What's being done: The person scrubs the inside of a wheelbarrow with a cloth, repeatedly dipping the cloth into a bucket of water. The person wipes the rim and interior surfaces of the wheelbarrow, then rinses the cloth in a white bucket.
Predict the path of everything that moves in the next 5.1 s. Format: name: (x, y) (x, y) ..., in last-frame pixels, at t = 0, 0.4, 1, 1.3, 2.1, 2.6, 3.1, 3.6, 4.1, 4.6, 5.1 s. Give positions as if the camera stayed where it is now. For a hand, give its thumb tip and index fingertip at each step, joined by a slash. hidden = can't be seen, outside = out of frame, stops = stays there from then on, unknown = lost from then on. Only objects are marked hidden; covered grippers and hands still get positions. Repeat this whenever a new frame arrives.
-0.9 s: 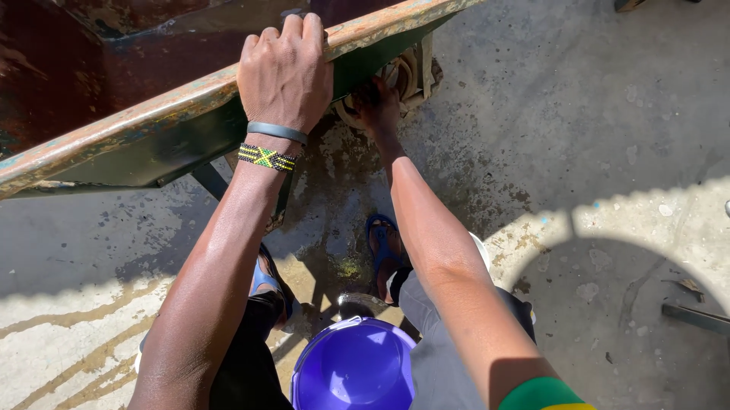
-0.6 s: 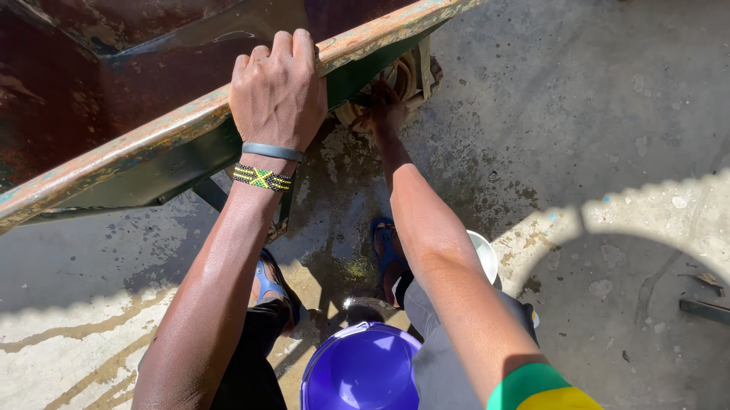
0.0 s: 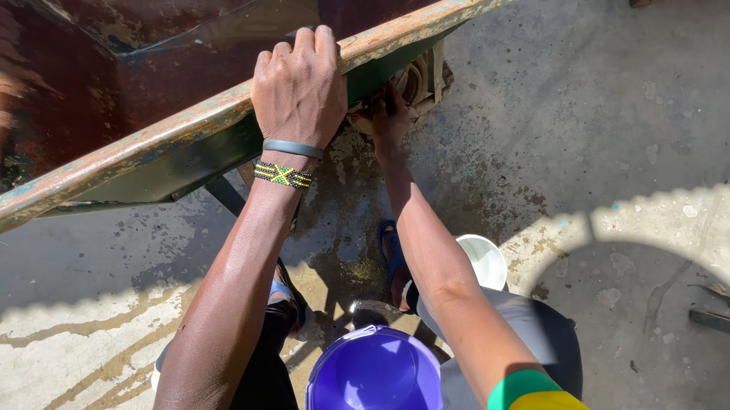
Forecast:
maroon cloth: (381, 102) (392, 158) (230, 178) outside (480, 32) (463, 46) (449, 56) (455, 51) (461, 47) (463, 42) (459, 47)
left hand: (318, 61)/(319, 54) (316, 58)/(320, 61) (324, 67)/(328, 58) (359, 67)/(332, 60) (323, 47)/(333, 59) (330, 50)/(335, 58) (342, 56)/(334, 55) (335, 52)/(335, 56) (339, 56)/(333, 55) (337, 56)/(335, 57) (333, 53)/(334, 54)
right hand: (381, 100)/(389, 80) (405, 161)/(413, 130) (283, 152)/(181, 106) (671, 0)/outside (506, 26)/(490, 21) (477, 34)/(477, 26) (458, 48)/(455, 37) (458, 26)/(448, 22) (473, 29)/(473, 36) (448, 49)/(465, 34) (461, 49)/(460, 42)

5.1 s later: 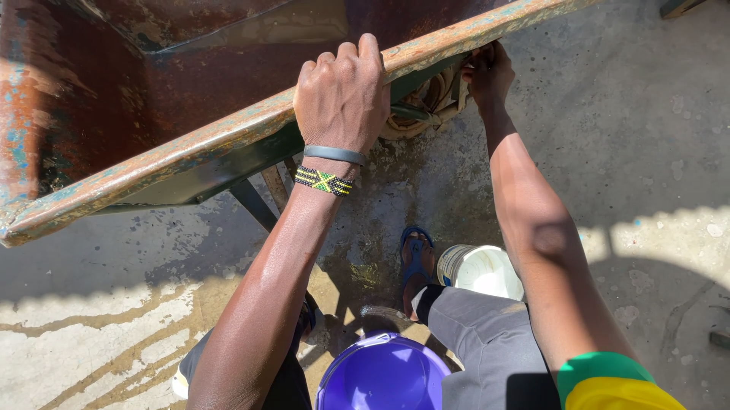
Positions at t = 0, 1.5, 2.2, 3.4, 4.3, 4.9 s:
maroon cloth: (480, 58) (471, 68) (473, 70) (473, 95) (474, 79) (477, 81)
left hand: (361, 66)/(362, 68) (361, 72)/(364, 74) (368, 75)/(367, 80) (368, 72)/(367, 71) (376, 76)/(368, 75) (370, 71)/(370, 75)
right hand: (482, 60)/(482, 53) (476, 66)/(471, 66) (476, 79)/(487, 49) (463, 91)/(471, 88) (472, 86)/(473, 77) (473, 80)/(476, 75)

